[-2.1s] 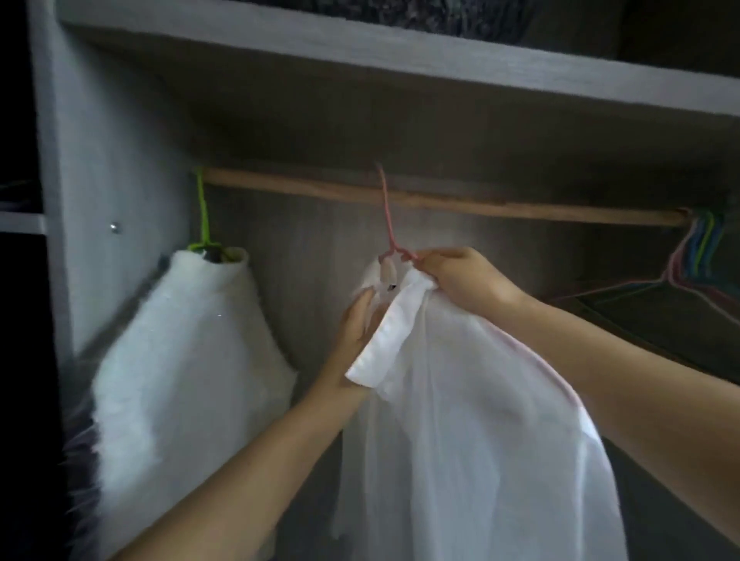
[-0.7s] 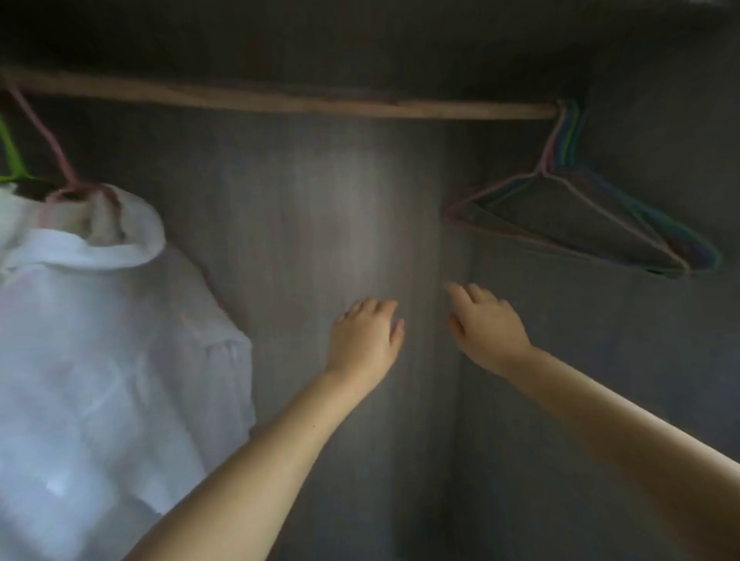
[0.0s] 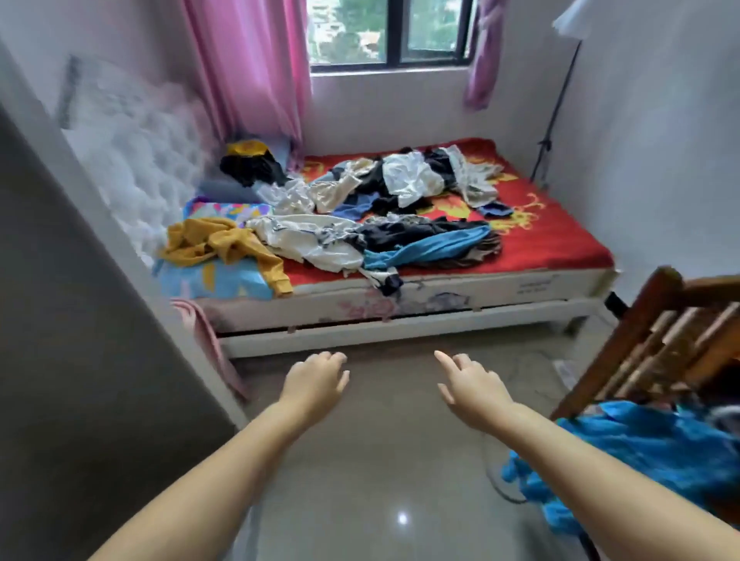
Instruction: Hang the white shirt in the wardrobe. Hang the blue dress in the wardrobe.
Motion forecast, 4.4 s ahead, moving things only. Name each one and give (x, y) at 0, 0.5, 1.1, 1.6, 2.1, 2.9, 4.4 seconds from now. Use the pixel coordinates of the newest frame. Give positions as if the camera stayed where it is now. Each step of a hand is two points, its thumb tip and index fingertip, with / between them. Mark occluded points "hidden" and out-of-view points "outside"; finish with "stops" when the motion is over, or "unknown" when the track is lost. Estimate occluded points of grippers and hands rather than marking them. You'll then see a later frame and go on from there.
blue dress: (630, 457) (630, 457) (630, 457) (630, 457) (655, 463) (739, 452) (122, 545)
left hand: (349, 367)/(344, 355) (632, 427)/(625, 421) (688, 422)/(685, 426) (692, 444)/(671, 413) (725, 471)/(723, 454) outside outside
right hand: (437, 381)/(437, 348) outside outside (720, 463)/outside (722, 463)/(718, 457) outside (210, 323)/(218, 331)

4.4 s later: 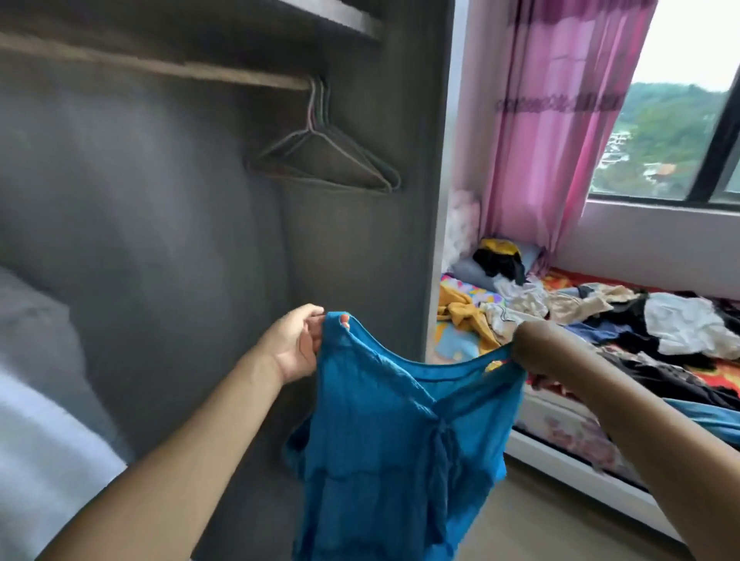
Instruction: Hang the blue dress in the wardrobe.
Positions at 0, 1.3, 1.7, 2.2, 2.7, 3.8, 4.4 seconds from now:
blue dress: (399, 463) (278, 327) (263, 362) (285, 379) (281, 383) (317, 379) (319, 376)
pale pink hanger: (310, 128) (319, 115) (355, 214) (331, 231) (310, 255) (254, 271) (257, 264)
left hand: (327, 313)/(346, 318) (240, 226)/(250, 227) (203, 249)/(214, 249) (278, 242)/(274, 254) (257, 251)/(239, 262) (275, 293)/(269, 300) (274, 269)/(260, 292)
right hand: (517, 360)/(524, 366) (338, 158)/(339, 158) (334, 230)/(327, 243) (309, 246)/(302, 260) (334, 355)/(330, 386) (357, 306)/(361, 306) (333, 292)/(315, 288)

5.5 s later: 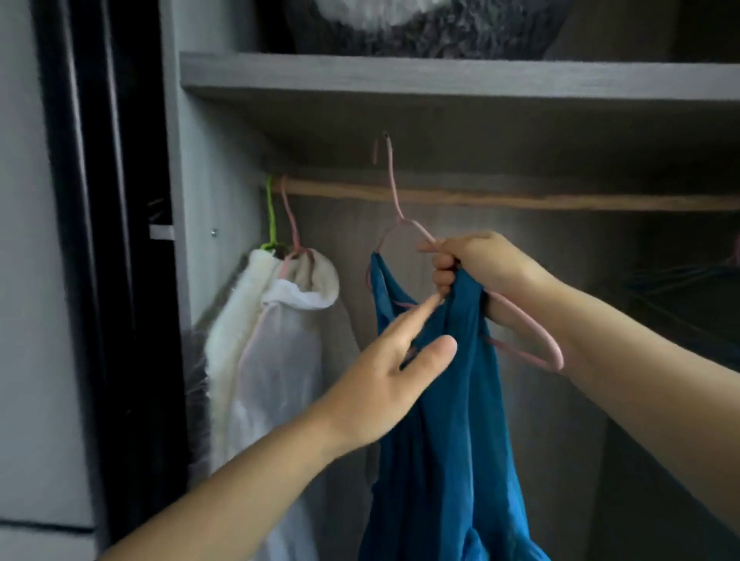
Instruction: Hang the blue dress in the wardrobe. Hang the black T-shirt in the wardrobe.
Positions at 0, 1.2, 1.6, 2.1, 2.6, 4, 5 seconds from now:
blue dress: (451, 445) (404, 539) stops
pale pink hanger: (401, 220) (321, 252) stops
left hand: (455, 335)/(440, 291) (446, 410)/(459, 375) outside unknown
right hand: (433, 247)/(420, 253) (464, 383)/(461, 363) outside unknown

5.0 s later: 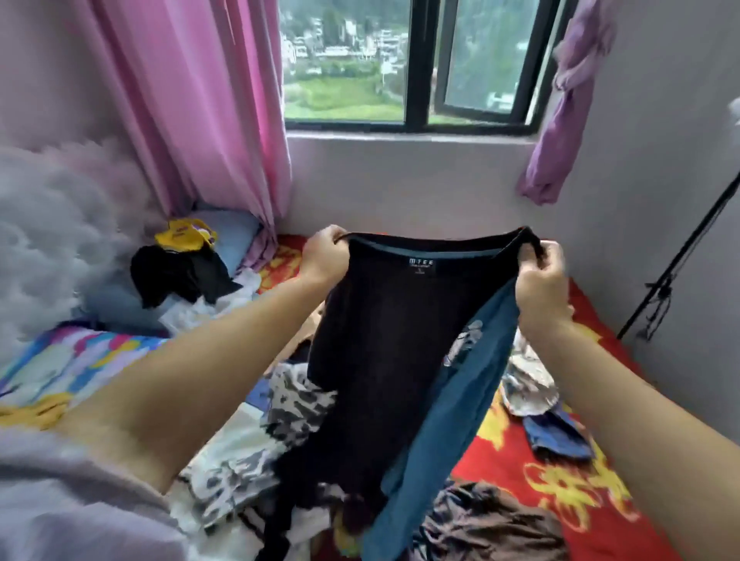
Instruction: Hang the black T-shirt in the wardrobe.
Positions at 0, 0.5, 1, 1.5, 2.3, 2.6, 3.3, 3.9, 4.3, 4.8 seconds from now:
black and blue T-shirt: (410, 370) (185, 380) outside hidden hidden hidden hidden hidden hidden hidden
left hand: (341, 242)/(350, 244) outside unknown
right hand: (523, 243)/(520, 254) (216, 149)/(243, 184) outside unknown

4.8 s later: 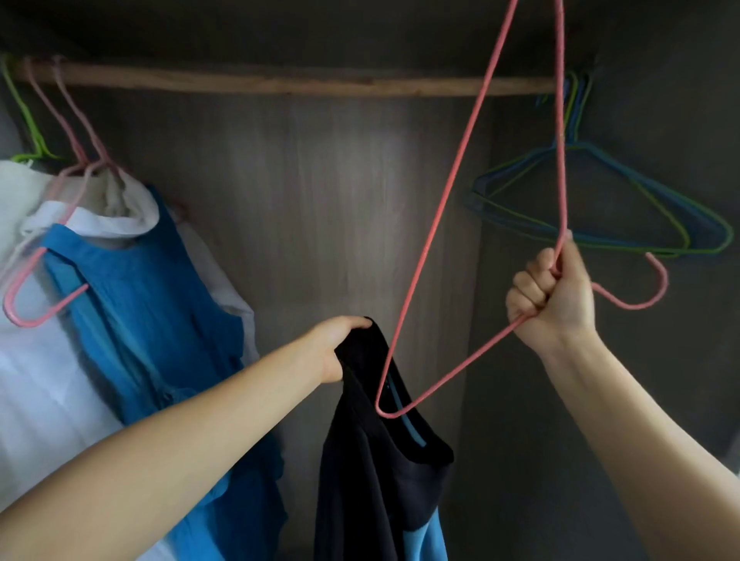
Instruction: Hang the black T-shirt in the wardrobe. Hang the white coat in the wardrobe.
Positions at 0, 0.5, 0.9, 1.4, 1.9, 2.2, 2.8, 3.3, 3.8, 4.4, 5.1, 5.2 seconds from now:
black and blue T-shirt: (376, 468) (420, 481) (456, 490) (386, 388) (182, 325) (140, 324) (138, 364) stops
coral pink hanger: (561, 281) (501, 358) (479, 375) (298, 215) (80, 74) (41, 127) (64, 153) stops
left hand: (378, 328)/(377, 338) (310, 315)/(310, 318) (379, 335)/(389, 339) (389, 265)/(389, 277) (158, 177)/(142, 146) (95, 220)/(73, 170) (243, 241)/(253, 207) (615, 492)/(627, 441) outside outside outside outside
right hand: (563, 230)/(548, 267) (463, 337)/(468, 381) (459, 377)/(461, 396) (326, 230)/(312, 228) (138, 127)/(134, 135) (74, 173)/(104, 196) (298, 212)/(298, 185) outside unknown

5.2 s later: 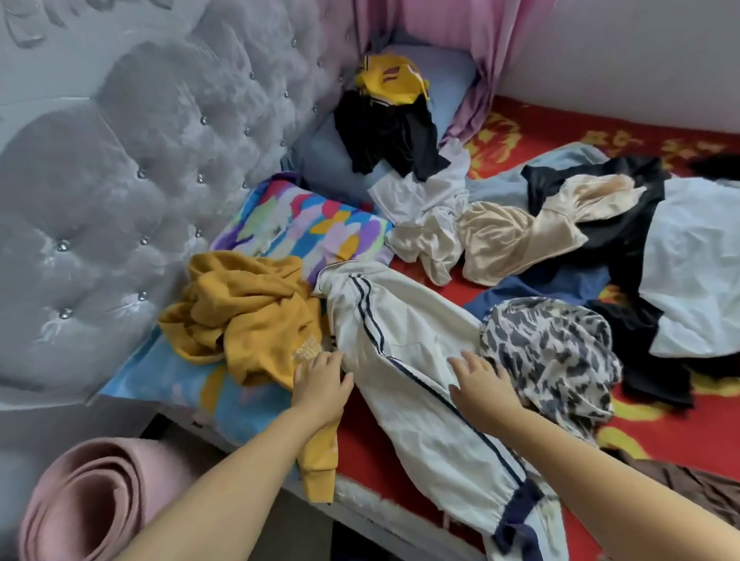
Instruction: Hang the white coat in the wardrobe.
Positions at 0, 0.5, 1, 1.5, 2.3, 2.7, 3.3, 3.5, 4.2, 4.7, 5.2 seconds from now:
white coat with navy collar: (416, 382) (416, 382) (423, 372) (463, 442) outside hidden hidden hidden hidden hidden hidden
left hand: (349, 369)/(344, 352) (334, 285)/(323, 272) (382, 320)/(384, 304) (412, 353)/(412, 306) unknown
right hand: (450, 381)/(448, 355) (359, 309)/(369, 294) (375, 297)/(372, 293) (461, 356)/(452, 353) unknown

